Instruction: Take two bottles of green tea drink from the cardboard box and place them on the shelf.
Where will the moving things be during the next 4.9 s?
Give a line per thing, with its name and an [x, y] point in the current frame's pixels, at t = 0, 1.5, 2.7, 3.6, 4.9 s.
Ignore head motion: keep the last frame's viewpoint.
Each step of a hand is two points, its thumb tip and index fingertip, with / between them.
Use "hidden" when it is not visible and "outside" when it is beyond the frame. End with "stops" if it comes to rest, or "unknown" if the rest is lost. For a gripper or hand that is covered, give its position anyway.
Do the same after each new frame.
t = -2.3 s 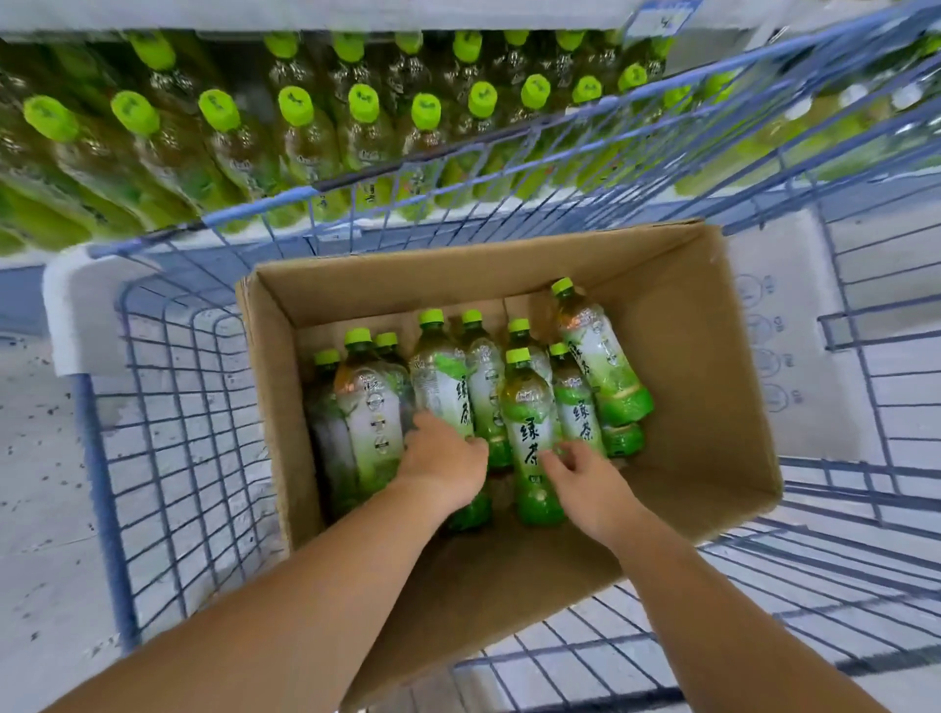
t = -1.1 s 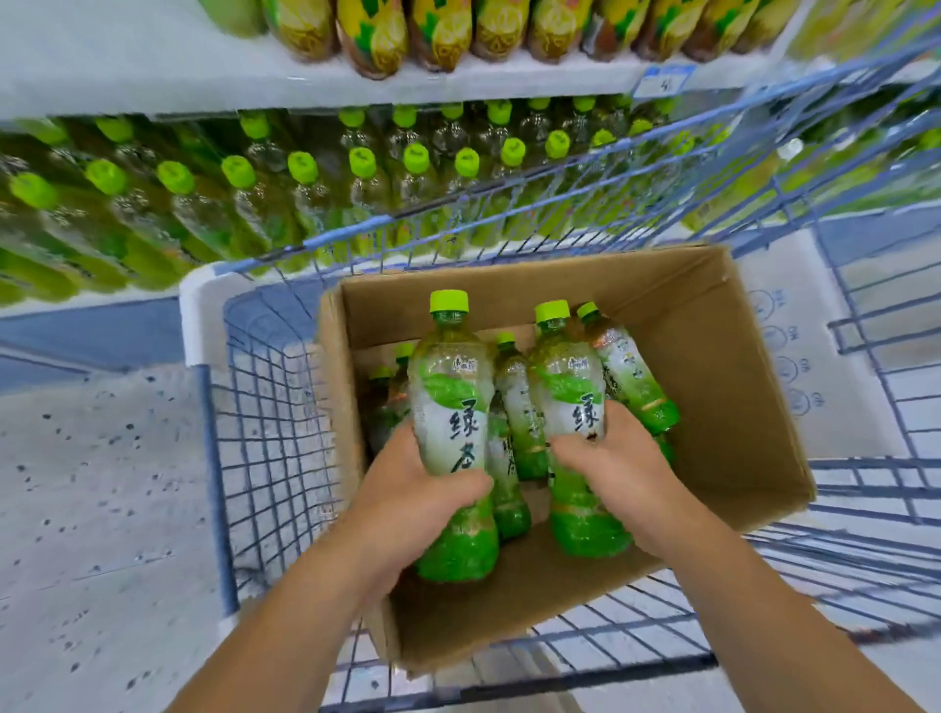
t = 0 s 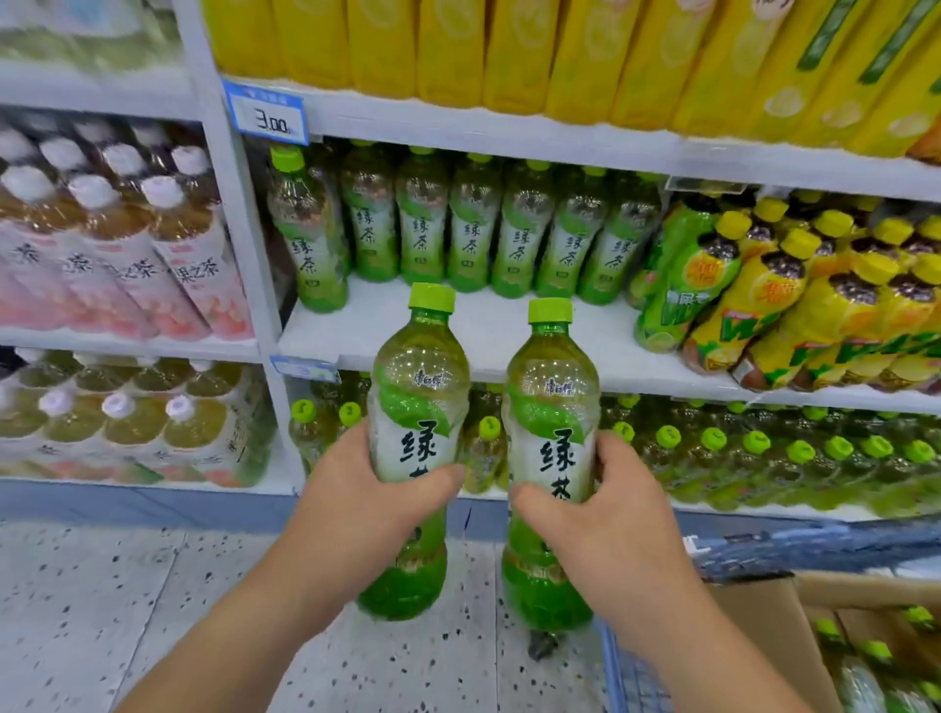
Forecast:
green tea bottle: [416, 448] [338, 241] [345, 219] stops
green tea bottle: [550, 459] [424, 255] [421, 231] [421, 233] [297, 111]
left hand: [463, 468]/[438, 434] [377, 319]/[350, 290] [371, 288]/[353, 314] [379, 307]/[347, 292] outside/[426, 604]
right hand: [517, 496]/[545, 465] [409, 321]/[432, 288] [411, 296]/[427, 275] [407, 298]/[422, 277] outside

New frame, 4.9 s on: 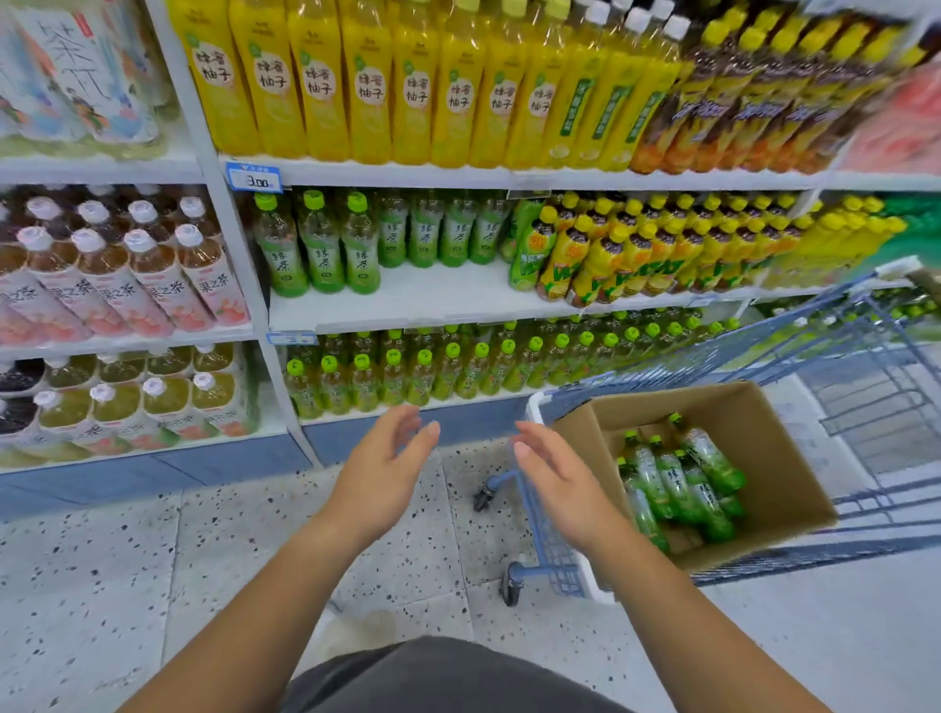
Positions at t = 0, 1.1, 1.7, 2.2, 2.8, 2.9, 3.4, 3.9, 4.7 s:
green tea bottle: [673, 479] [673, 479] [673, 479] [671, 469] [680, 475] [685, 479] [686, 481] [657, 448] [463, 433]
green tea bottle: [707, 453] [707, 453] [707, 453] [708, 450] [713, 459] [714, 461] [716, 465] [704, 440] [535, 402]
left hand: [442, 423]/[428, 403] [715, 458]/[678, 456] [679, 468]/[653, 459] [688, 488]/[668, 481] [696, 486]/[676, 475] [700, 484]/[683, 479] [701, 492]/[682, 474] [677, 457]/[648, 441] [486, 448]/[452, 429]
right hand: [525, 450]/[521, 426] [758, 459]/[748, 451] [726, 453]/[721, 450] [708, 464]/[712, 457] [723, 470]/[710, 470] [718, 465]/[707, 469] [716, 474]/[704, 476] [705, 457]/[696, 454] [529, 426]/[525, 404]

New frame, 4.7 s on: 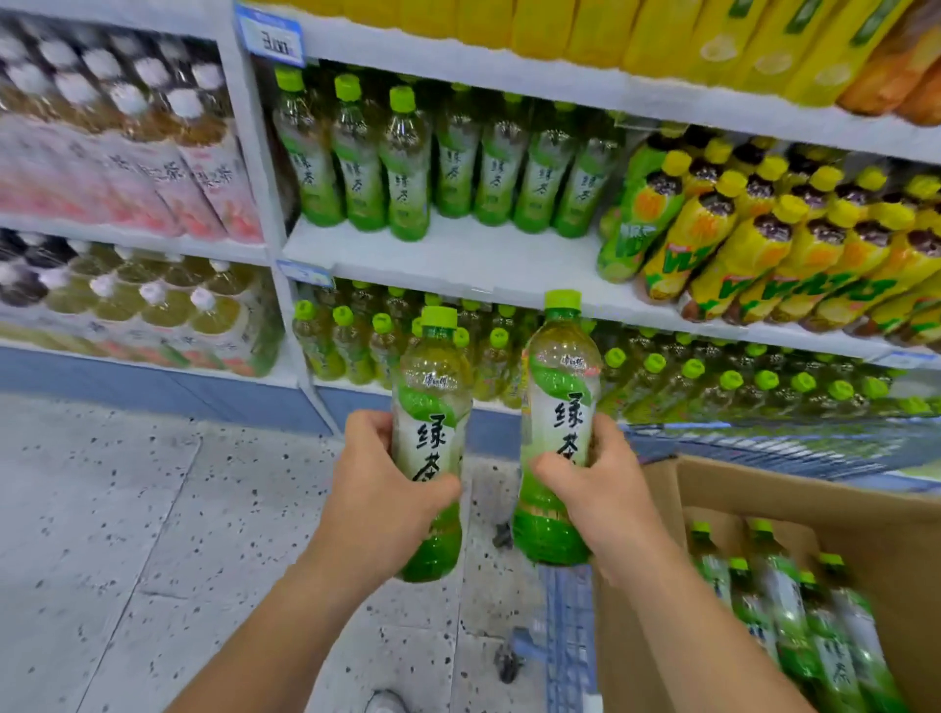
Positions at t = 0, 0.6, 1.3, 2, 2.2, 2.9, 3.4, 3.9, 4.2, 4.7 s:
green tea bottle: [431, 441] [418, 239] [451, 173] [448, 182] [451, 174] [453, 162] [451, 160] [450, 163] stops
green tea bottle: [557, 426] [493, 237] [508, 189] [512, 196] [510, 188] [504, 173] [502, 171] [507, 174] [498, 182] [498, 182]
left hand: [457, 476]/[410, 430] [438, 278]/[408, 235] [465, 218]/[451, 181] [449, 251]/[436, 226] [452, 242]/[440, 227] [454, 227]/[436, 229] [451, 226]/[438, 245] [448, 227]/[434, 248] [440, 221]/[430, 231] [413, 244]/[407, 250]
right hand: [534, 463]/[542, 425] [482, 280]/[493, 254] [487, 232]/[509, 201] [489, 259]/[510, 232] [486, 251]/[502, 227] [483, 234]/[501, 217] [479, 230]/[497, 216] [481, 235]/[498, 219] [487, 230]/[507, 228] [478, 255]/[495, 261]

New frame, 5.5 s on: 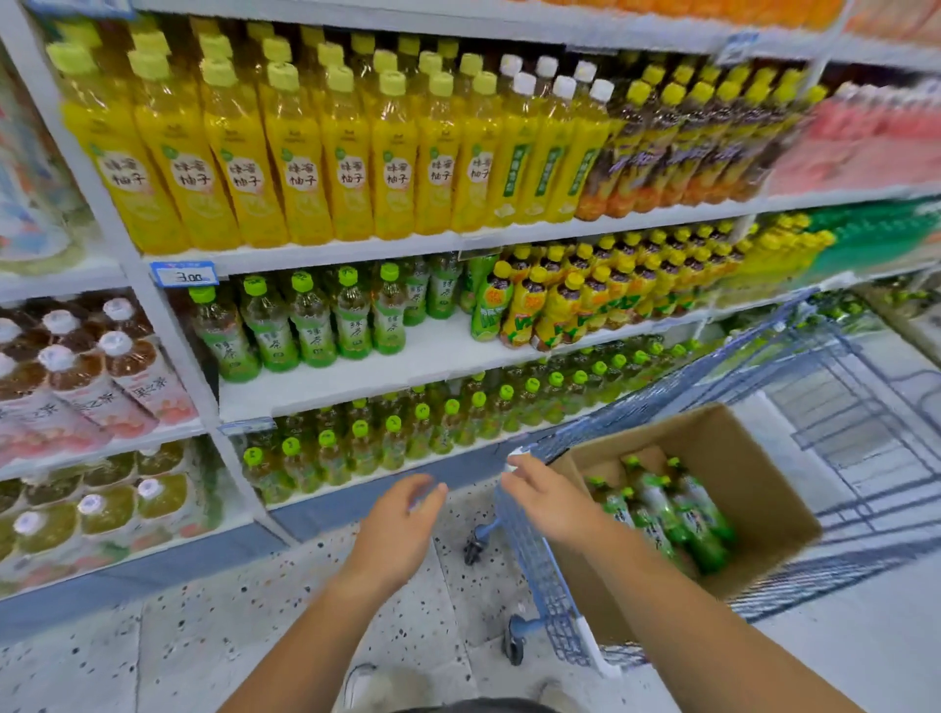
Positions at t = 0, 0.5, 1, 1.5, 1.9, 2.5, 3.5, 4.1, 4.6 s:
green tea bottle: hidden hidden [710, 505] [710, 505] [710, 505] [715, 508] [718, 508] [729, 503] [737, 504]
left hand: [449, 481]/[440, 471] [606, 504]/[594, 500] [677, 499]/[665, 500] [676, 525]/[674, 534] [670, 535]/[678, 547] [672, 532]/[664, 539] [672, 547]/[657, 542] [684, 535]/[656, 544] [683, 533]/[668, 538]
right hand: [506, 470]/[511, 454] [678, 510]/[661, 500] [715, 498]/[701, 496] [709, 509]/[703, 513] [702, 511]/[702, 511] [692, 525]/[700, 518] [697, 523]/[697, 512] [710, 520]/[707, 508] [711, 517]/[706, 509]

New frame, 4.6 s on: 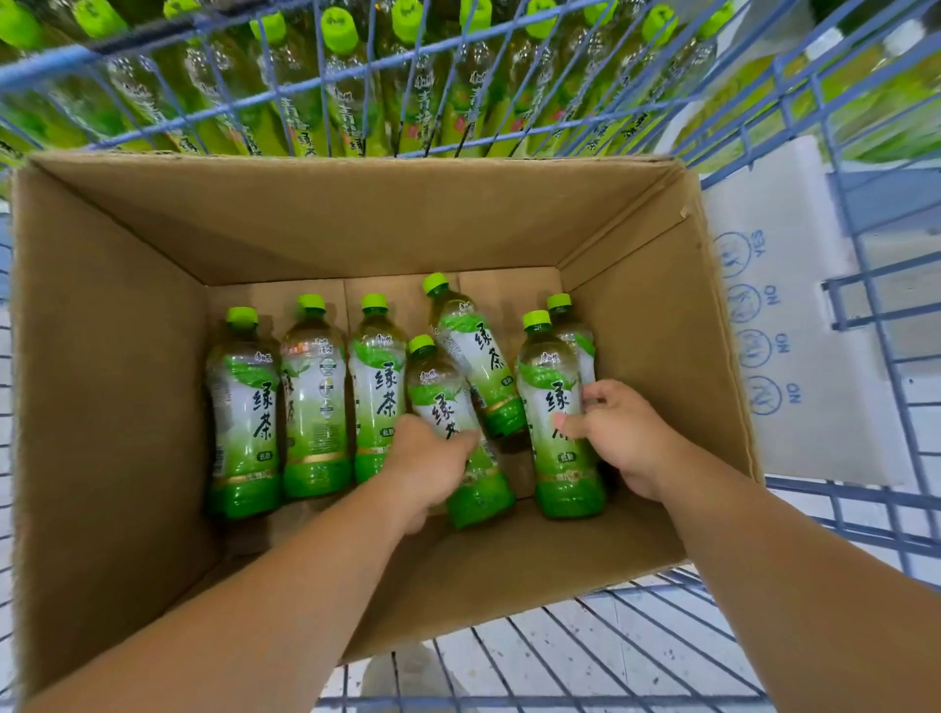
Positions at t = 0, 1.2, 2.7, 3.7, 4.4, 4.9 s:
green tea bottle: [454, 431] hidden hidden outside outside outside
green tea bottle: [556, 415] hidden hidden outside outside outside
left hand: [471, 433]/[449, 433] outside unknown
right hand: [548, 417]/[556, 399] outside unknown

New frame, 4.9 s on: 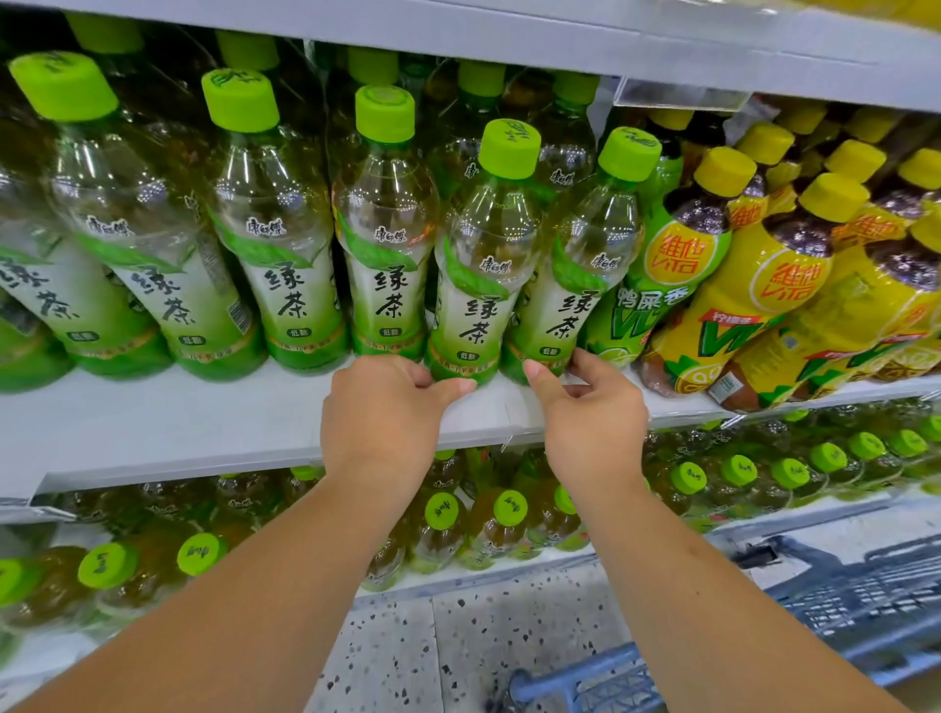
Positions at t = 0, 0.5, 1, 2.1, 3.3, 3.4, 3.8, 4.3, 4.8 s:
green tea bottle: [484, 259] [479, 238] [479, 239] [484, 250] [484, 250] [484, 250] [484, 250] [484, 250] hidden
green tea bottle: [579, 260] [585, 248] [577, 238] [570, 243] [570, 243] [570, 243] [570, 243] hidden hidden
left hand: [474, 368]/[436, 400] [473, 345]/[452, 396] [476, 343]/[454, 391] [461, 353]/[453, 360] unknown
right hand: [531, 358]/[556, 347] [534, 345]/[541, 371] [533, 329]/[543, 342] [543, 331]/[555, 345] outside unknown

